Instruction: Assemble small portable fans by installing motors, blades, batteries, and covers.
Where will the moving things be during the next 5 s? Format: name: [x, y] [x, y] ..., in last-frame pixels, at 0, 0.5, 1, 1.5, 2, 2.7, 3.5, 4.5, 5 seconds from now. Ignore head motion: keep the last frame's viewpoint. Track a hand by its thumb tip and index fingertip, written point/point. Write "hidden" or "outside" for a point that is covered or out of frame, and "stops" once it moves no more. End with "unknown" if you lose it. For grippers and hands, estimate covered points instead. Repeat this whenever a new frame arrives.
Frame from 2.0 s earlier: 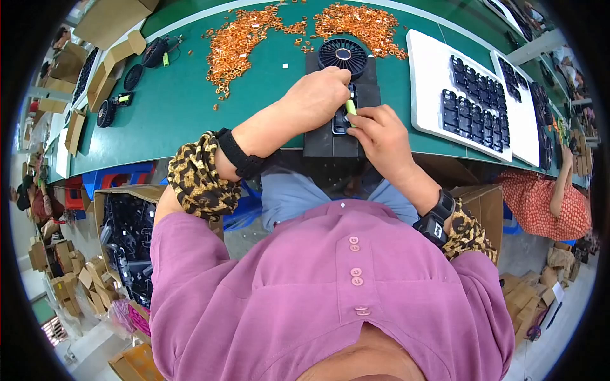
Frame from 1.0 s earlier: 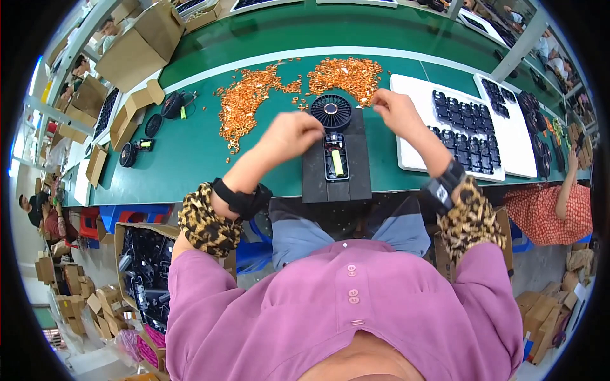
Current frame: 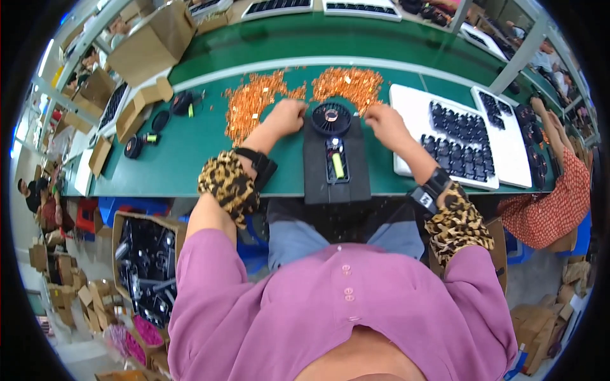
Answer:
dark blue handle cover: [428, 148] [428, 148] [428, 148] [428, 148] [428, 148] [428, 148] [419, 138] [335, 157] [334, 162]
small orange ring: [359, 114] hidden hidden hidden [344, 150] [342, 152] hidden hidden hidden
left hand: [298, 118]/[299, 117] [291, 125]/[294, 125] [319, 149]/[313, 146] [321, 151]/[316, 149] [321, 152]/[319, 147] [333, 126]/[332, 122] [409, 112]/[410, 110] [300, 142]/[301, 136] [302, 143]/[303, 139]
right hand: [369, 121]/[368, 119] [356, 153]/[356, 149] [358, 151]/[360, 149] [358, 148]/[359, 146] [345, 149]/[348, 149] [359, 143]/[359, 134] [443, 149]/[440, 147] [334, 170]/[345, 145] [338, 162]/[343, 150]

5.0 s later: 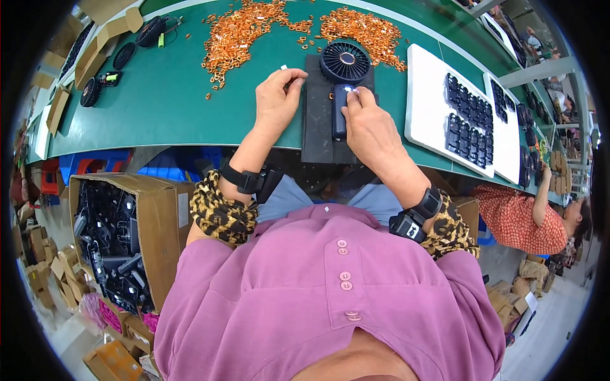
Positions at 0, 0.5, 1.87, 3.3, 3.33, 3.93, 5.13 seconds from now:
dark blue handheld fan: [344, 75] [344, 75] [438, 23] [480, 38] stops
dark blue handle cover: [342, 110] [346, 127] hidden hidden hidden hidden hidden
dark blue handle shell: hidden hidden hidden [342, 132] [340, 133] [327, 145] [324, 140]
left hand: [301, 81]/[303, 76] [373, 69]/[376, 60] [123, 196]/[119, 182] [325, 116]/[326, 110] [325, 120]/[326, 114] [317, 131]/[320, 125] [310, 132]/[315, 124]
right hand: [345, 111]/[352, 97] [322, 84]/[319, 60] [456, 36]/[456, 34] [352, 132]/[327, 95] [349, 133]/[326, 96] [335, 143]/[315, 106] [333, 140]/[317, 99]

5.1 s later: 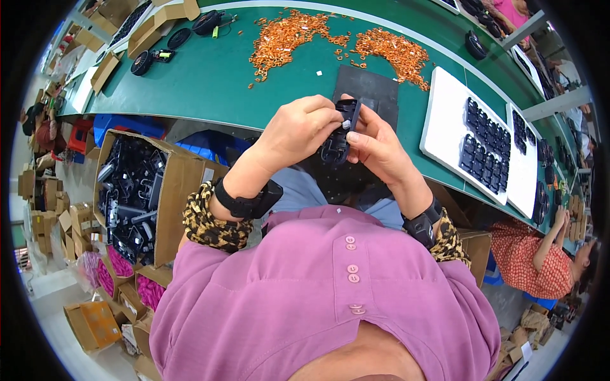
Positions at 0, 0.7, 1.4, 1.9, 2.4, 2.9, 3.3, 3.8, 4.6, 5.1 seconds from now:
dark blue handle shell: [341, 131] [338, 136] [369, 117] [363, 119] [363, 119] [361, 100] [342, 101] [351, 97] [378, 126] [376, 145]
round black fan head: [207, 23] [207, 23] [227, 16] outside [442, 100] [459, 112] [458, 119] [448, 114] [427, 90] [425, 109]
green cylindrical battery: [215, 31] [215, 31] [215, 31] [224, 21] [384, 162] [390, 87] [387, 156] [385, 149] [386, 154] [373, 174]
left hand: [332, 126]/[337, 119] [318, 107]/[317, 104] [216, 12]/[201, 26] [197, 0]/[172, 3] [424, 87]/[433, 23] [364, 87]/[351, 84] [324, 100]/[336, 73] [335, 113]/[346, 91] [370, 91]/[393, 106] [399, 140]/[402, 128]
right hand: [350, 134]/[343, 101] [348, 140]/[338, 106] [371, 128]/[376, 93] [382, 105]/[386, 79] [426, 108]/[450, 38] [447, 111]/[466, 67] [447, 118]/[462, 70] [438, 119]/[445, 65] [412, 100]/[413, 32] [413, 119]/[405, 49]

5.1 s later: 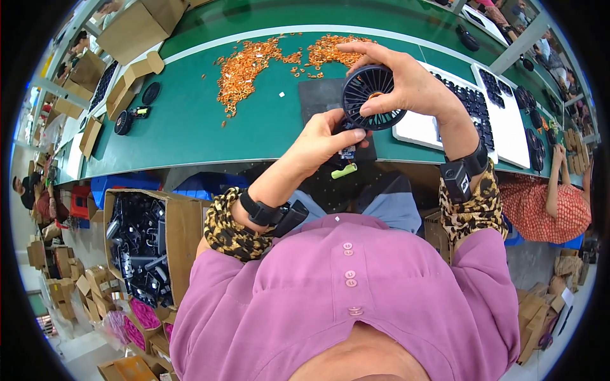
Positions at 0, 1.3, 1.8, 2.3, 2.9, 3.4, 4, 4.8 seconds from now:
dark blue handle shell: [344, 145] [335, 125] stops
round black fan head: [375, 96] [328, 80] stops
left hand: [364, 133]/[366, 121] [327, 128]/[333, 104] [333, 123]/[334, 100] [334, 129]/[326, 112] [333, 132]/[325, 118] unknown
right hand: [368, 109]/[341, 48] [338, 134]/[347, 124] [350, 108]/[350, 100] [347, 110]/[349, 108] [343, 109]/[346, 109] [342, 110]/[345, 109] [344, 107]/[345, 105] [361, 115]/[351, 101]

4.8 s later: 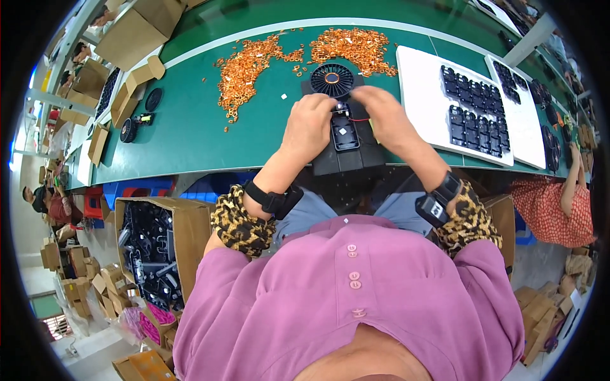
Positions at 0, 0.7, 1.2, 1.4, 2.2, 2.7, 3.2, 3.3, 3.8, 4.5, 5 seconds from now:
green cylindrical battery: hidden [365, 124] [344, 128] [342, 121] [344, 129] stops
left hand: [328, 115]/[338, 104] [340, 122]/[348, 118] [336, 121]/[335, 118] [333, 121]/[334, 118] [247, 64]/[247, 61] [302, 75]/[303, 73] [295, 99]/[298, 95] [307, 105]/[309, 101] [322, 109]/[321, 105] stops
right hand: [368, 115]/[357, 101] [373, 130]/[374, 127] [345, 136]/[352, 132] [343, 140]/[347, 129] [369, 71]/[368, 69] [369, 78]/[368, 77] [369, 98]/[366, 96] [366, 103]/[363, 99] [364, 110]/[362, 108] [351, 106]/[351, 104] [349, 106]/[350, 104]

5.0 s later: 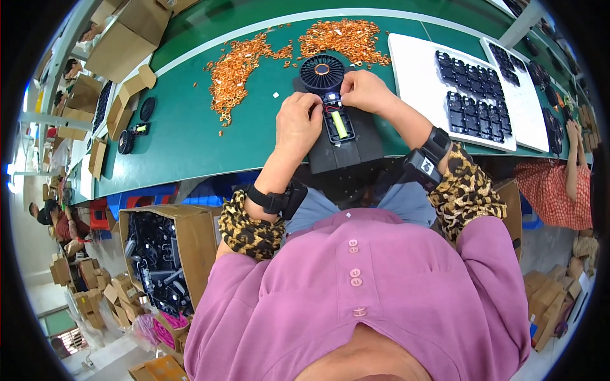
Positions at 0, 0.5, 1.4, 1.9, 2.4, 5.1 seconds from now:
dark blue handle shell: [337, 121] [337, 121] [337, 121] [337, 121] [337, 121] outside
round black fan head: [322, 73] [322, 73] [322, 73] [322, 73] [322, 73] [391, 6]
dark blue handle cover: [455, 111] [455, 111] [421, 73] [359, 109] [342, 109] hidden
left hand: [319, 107]/[319, 104] [367, 71]/[367, 67] [413, 44]/[414, 42] [297, 121]/[290, 105] [287, 128]/[285, 119] [257, 150]/[248, 137]
right hand: [345, 100]/[347, 97] [373, 162]/[374, 153] [433, 127]/[430, 121] [358, 133]/[365, 104] [335, 122]/[345, 95] [412, 0]/[418, 4]

